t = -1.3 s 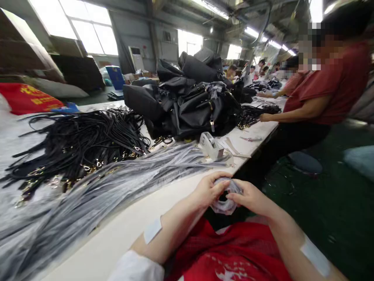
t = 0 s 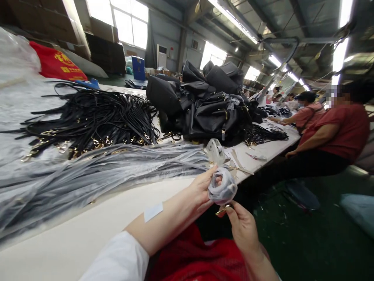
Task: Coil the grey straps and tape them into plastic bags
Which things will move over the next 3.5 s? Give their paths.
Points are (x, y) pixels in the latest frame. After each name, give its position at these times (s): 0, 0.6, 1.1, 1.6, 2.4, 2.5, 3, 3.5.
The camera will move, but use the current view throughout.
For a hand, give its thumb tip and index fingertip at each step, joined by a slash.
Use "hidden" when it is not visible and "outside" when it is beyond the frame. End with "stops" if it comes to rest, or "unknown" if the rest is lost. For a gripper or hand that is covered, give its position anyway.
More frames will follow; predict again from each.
coiled grey strap in plastic sleeve: (223, 187) (231, 202) (225, 211) (223, 213) (212, 191) (213, 192) (214, 194) (218, 207)
left hand: (219, 163)/(221, 174) (233, 177)/(235, 186) (232, 188)/(232, 197) (230, 189)/(230, 198) (210, 169)/(214, 179) (211, 169)/(214, 179) (215, 176)/(216, 181) (224, 186)/(224, 191)
right hand: (227, 207)/(223, 204) (242, 208)/(239, 200) (226, 206)/(222, 199) (225, 219)/(225, 209) (220, 186)/(221, 187) (222, 186)/(224, 186) (216, 186)/(214, 187) (219, 203)/(216, 200)

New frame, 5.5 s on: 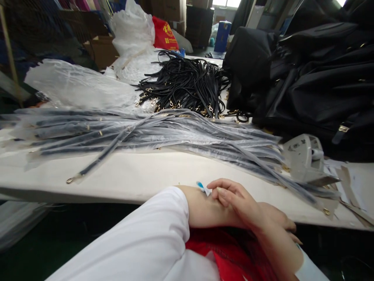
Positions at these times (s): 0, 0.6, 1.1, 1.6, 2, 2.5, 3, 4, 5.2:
coiled grey strap in plastic sleeve: hidden hidden hidden (305, 240) (279, 196) (274, 190) (275, 195) (283, 216) (295, 231)
white paper strip: hidden hidden hidden outside (366, 210) outside outside (330, 231) (345, 228)
left hand: (298, 246)/(289, 241) (301, 250)/(288, 244) (302, 251)/(290, 244) (304, 226)/(296, 229) (301, 172)/(285, 179) (295, 169)/(282, 176) (294, 177)/(285, 181) (303, 196)/(298, 199) (325, 225)/(304, 228)
right hand: (215, 192)/(207, 187) (216, 183)/(211, 191) (203, 207)/(201, 187) (299, 217)/(290, 193) (364, 211)/(368, 208) outside unknown

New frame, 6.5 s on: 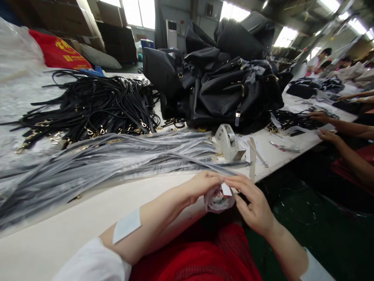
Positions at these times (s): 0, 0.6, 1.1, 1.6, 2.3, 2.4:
coiled grey strap in plastic sleeve: (219, 197) (220, 195) (222, 189) (219, 181) (236, 194) (238, 191)
white paper strip: (226, 189) (225, 187) (226, 181) (220, 174) hidden hidden
left hand: (226, 184)/(227, 189) (231, 180)/(232, 186) (231, 175)/(231, 178) (227, 177)/(227, 169) (232, 201)/(244, 190) (234, 201)/(245, 191)
right hand: (238, 194)/(226, 184) (242, 143)/(241, 146) (246, 166)/(243, 170) (224, 182)/(224, 193) (224, 184)/(216, 192) (225, 184)/(217, 193)

